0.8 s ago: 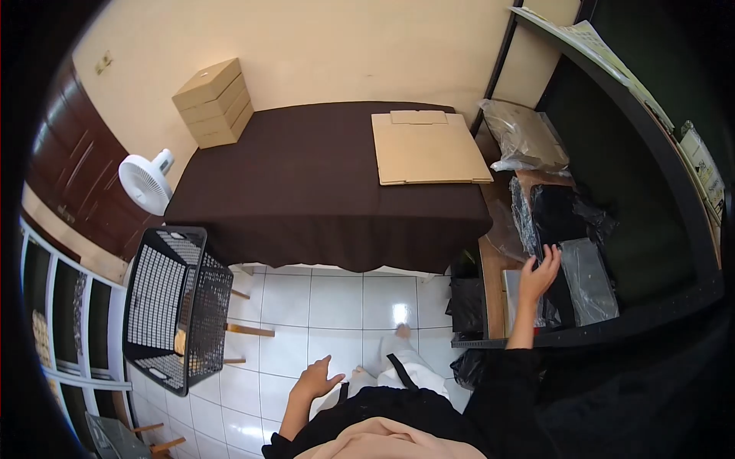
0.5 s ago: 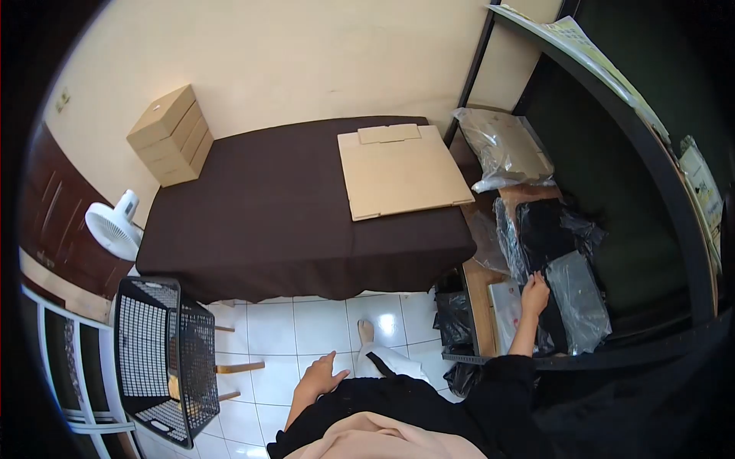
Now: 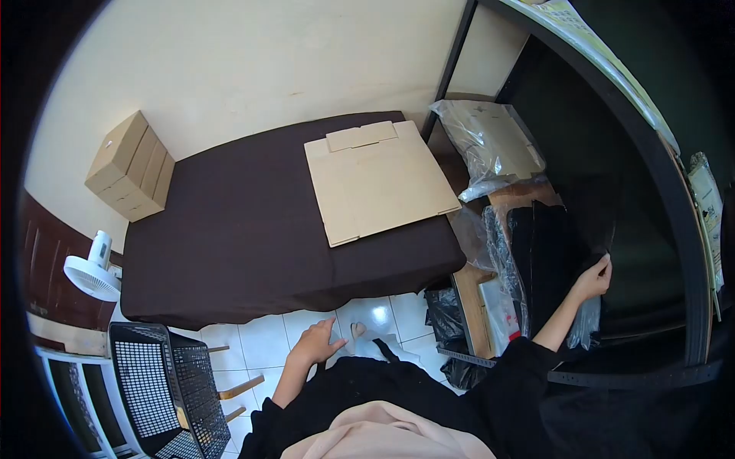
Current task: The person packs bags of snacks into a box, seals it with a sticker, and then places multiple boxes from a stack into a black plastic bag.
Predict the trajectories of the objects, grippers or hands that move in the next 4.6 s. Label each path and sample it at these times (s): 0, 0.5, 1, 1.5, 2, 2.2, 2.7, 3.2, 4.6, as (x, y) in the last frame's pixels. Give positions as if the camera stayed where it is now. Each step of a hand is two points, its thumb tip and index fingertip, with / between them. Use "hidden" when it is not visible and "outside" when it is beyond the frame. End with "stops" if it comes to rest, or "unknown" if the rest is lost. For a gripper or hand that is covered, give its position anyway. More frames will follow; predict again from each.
black plastic bag: (574, 229) (341, 240) (267, 229) (231, 227) (211, 201) (275, 208) (257, 203) (173, 173) (234, 212)
black plastic bag: hidden (291, 243) (210, 262) (197, 242) (179, 215) (183, 225) (178, 221) (107, 212) (543, 257)
left hand: (346, 342)/(332, 317) (302, 261)/(318, 258) (200, 246)/(215, 241) (184, 241)/(198, 234) (155, 261)/(162, 254) (146, 276)/(141, 272) (216, 250)/(213, 229) (163, 260)/(169, 238) (285, 227)/(283, 227)
right hand: (602, 254)/(601, 254) (292, 323)/(287, 317) (242, 292)/(242, 275) (171, 244)/(183, 237) (271, 234)/(272, 234) (321, 263)/(315, 254) (258, 248)/(286, 235) (195, 226)/(225, 196) (546, 259)/(566, 270)

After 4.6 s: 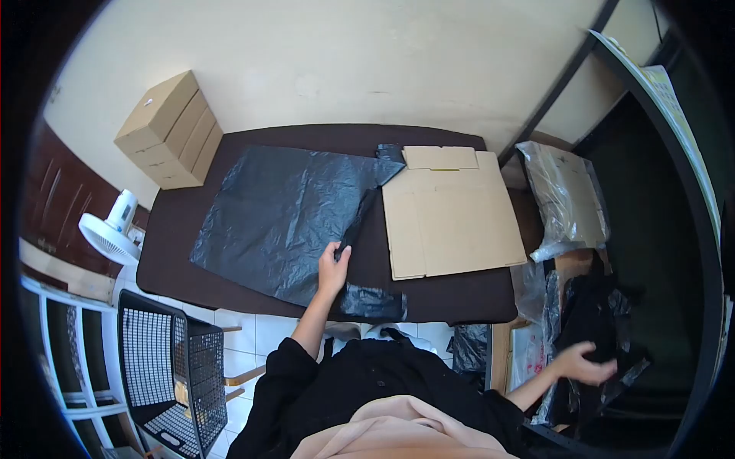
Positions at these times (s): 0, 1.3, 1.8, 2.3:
black plastic bag: (293, 220) (155, 222) (201, 226) (198, 218)
black plastic bag: (591, 339) (285, 346) stops
left hand: (348, 248)/(344, 247) (127, 189)/(122, 186) (213, 276)/(188, 243) (206, 254)/(195, 243)
right hand: (596, 344)/(609, 360) (185, 269)/(178, 250) (228, 234)/(224, 210) (222, 227)/(202, 211)

